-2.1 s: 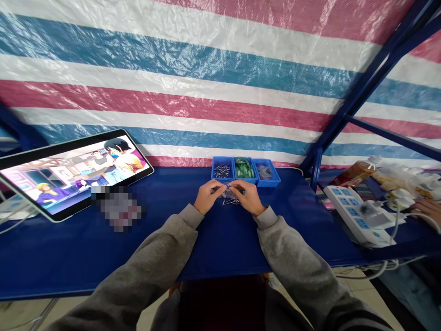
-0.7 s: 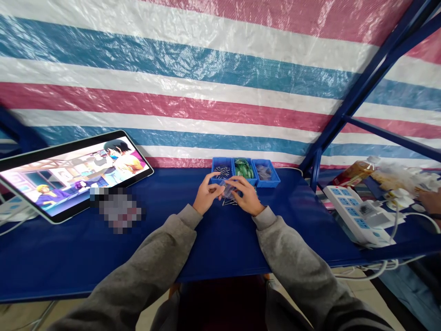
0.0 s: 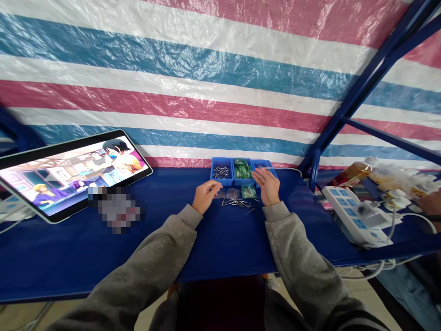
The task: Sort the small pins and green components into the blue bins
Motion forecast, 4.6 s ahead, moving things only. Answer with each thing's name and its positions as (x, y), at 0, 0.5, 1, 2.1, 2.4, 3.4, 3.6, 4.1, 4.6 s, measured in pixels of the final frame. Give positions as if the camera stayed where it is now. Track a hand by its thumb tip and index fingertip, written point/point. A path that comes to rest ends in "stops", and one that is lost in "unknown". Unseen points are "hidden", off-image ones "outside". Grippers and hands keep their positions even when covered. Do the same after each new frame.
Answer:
left hand: (221, 184)/(221, 189) (223, 191)/(221, 193) (221, 205)/(219, 206) (224, 188)/(223, 189) (223, 187)/(222, 192) (221, 183)/(219, 194) (223, 184)/(222, 188) (223, 186)/(222, 188) (226, 189)/(224, 187)
right hand: (260, 168)/(261, 171) (245, 190)/(246, 191) (239, 206)/(239, 204) (231, 185)/(232, 190) (231, 184)/(232, 193) (228, 189)/(228, 191) (230, 186)/(230, 191) (228, 188)/(228, 189) (229, 186)/(230, 195)

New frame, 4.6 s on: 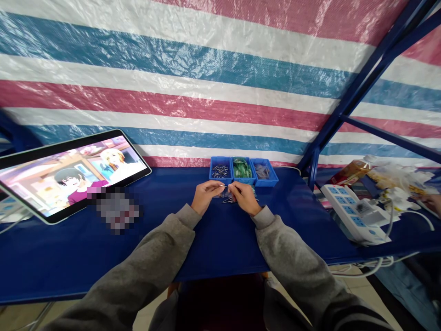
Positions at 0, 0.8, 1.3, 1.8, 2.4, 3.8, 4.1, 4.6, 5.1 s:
small metal pin: (226, 187) (223, 185) (225, 185) (216, 173) hidden hidden hidden hidden hidden
left hand: (225, 188)/(223, 186) (224, 187)/(224, 184) (223, 185)/(221, 184) (218, 170)/(217, 173) (212, 176)/(218, 183) (220, 181)/(223, 191) stops
right hand: (228, 185)/(229, 194) (233, 181)/(229, 185) (229, 184)/(230, 191) (235, 179)/(236, 192) (232, 194)/(233, 194) (231, 185)/(233, 187) stops

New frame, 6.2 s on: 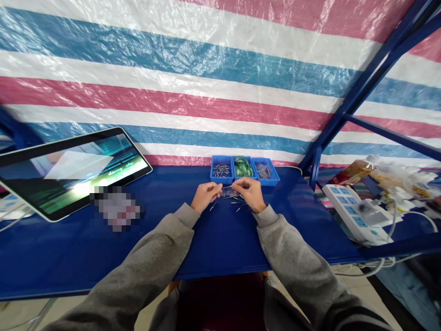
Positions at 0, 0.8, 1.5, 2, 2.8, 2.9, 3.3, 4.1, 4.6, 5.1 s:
small metal pin: (227, 187) (227, 185) (227, 185) (226, 186) (228, 185) (226, 185) (227, 185) (220, 171) hidden hidden
left hand: (224, 185)/(221, 194) (225, 187)/(223, 190) (225, 187)/(223, 188) (223, 185)/(222, 187) (225, 189)/(225, 186) (224, 188)/(223, 185) (223, 187)/(222, 186) (220, 170)/(218, 174) (219, 205)/(212, 202) (216, 200)/(221, 200)
right hand: (232, 185)/(234, 187) (230, 185)/(231, 186) (231, 183)/(231, 191) (229, 186)/(230, 191) (233, 182)/(231, 186) (229, 186)/(229, 188) (231, 183)/(232, 189) (233, 187)/(234, 191) (237, 208)/(236, 204) (235, 197)/(236, 198)

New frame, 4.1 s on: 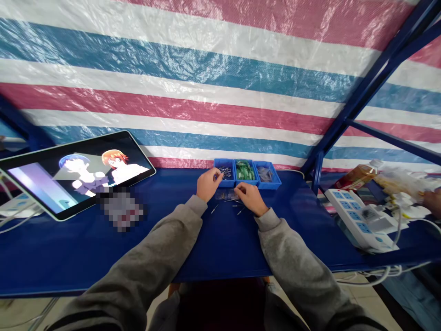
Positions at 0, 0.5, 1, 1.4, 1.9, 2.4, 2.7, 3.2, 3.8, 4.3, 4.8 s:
small metal pin: hidden hidden hidden hidden (228, 191) (229, 188) (229, 187) (229, 186) (225, 180) (225, 184) (226, 193)
left hand: (222, 173)/(220, 177) (221, 208)/(214, 204) (217, 203)/(222, 203) (228, 192)/(229, 191) (227, 189)/(225, 187) (227, 188)/(224, 189) (226, 187)/(224, 189) (226, 187)/(226, 187) (223, 184)/(225, 181) stops
right hand: (234, 190)/(235, 194) (238, 211)/(237, 206) (236, 200)/(238, 201) (239, 187)/(238, 190) (231, 192)/(231, 195) (235, 186)/(237, 194) (233, 187)/(234, 190) (233, 187)/(233, 192) (236, 185)/(234, 189) (233, 187)/(232, 191) (227, 193)/(228, 196)

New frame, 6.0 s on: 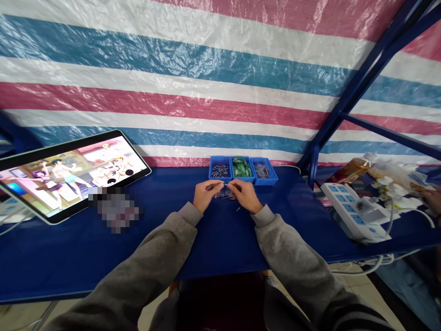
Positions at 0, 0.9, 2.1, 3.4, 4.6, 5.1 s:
left hand: (224, 184)/(223, 185) (223, 185)/(221, 186) (222, 183)/(221, 184) (224, 189)/(223, 191) (220, 185)/(217, 189) (216, 181)/(214, 190)
right hand: (228, 185)/(228, 191) (232, 182)/(230, 187) (230, 182)/(229, 188) (237, 204)/(238, 200) (228, 200)/(227, 199) (228, 197)/(227, 198)

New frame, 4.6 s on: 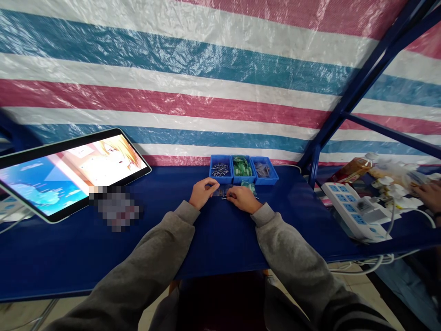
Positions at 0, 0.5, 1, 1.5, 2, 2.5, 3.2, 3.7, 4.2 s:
small metal pin: hidden (224, 196) (230, 184) (229, 182) (225, 186) (225, 185) (226, 184) (225, 184) (221, 180)
left hand: (220, 184)/(217, 188) (216, 180)/(214, 189) (219, 183)/(219, 187) (222, 186)/(223, 180) (223, 187)/(222, 188) (221, 184)/(220, 190) (223, 185)/(222, 185) (222, 183)/(222, 187) (219, 180)/(221, 181)
right hand: (229, 199)/(227, 199) (228, 196)/(228, 197) (234, 185)/(232, 186) (232, 183)/(230, 186) (227, 187)/(226, 187) (229, 186)/(228, 187) stops

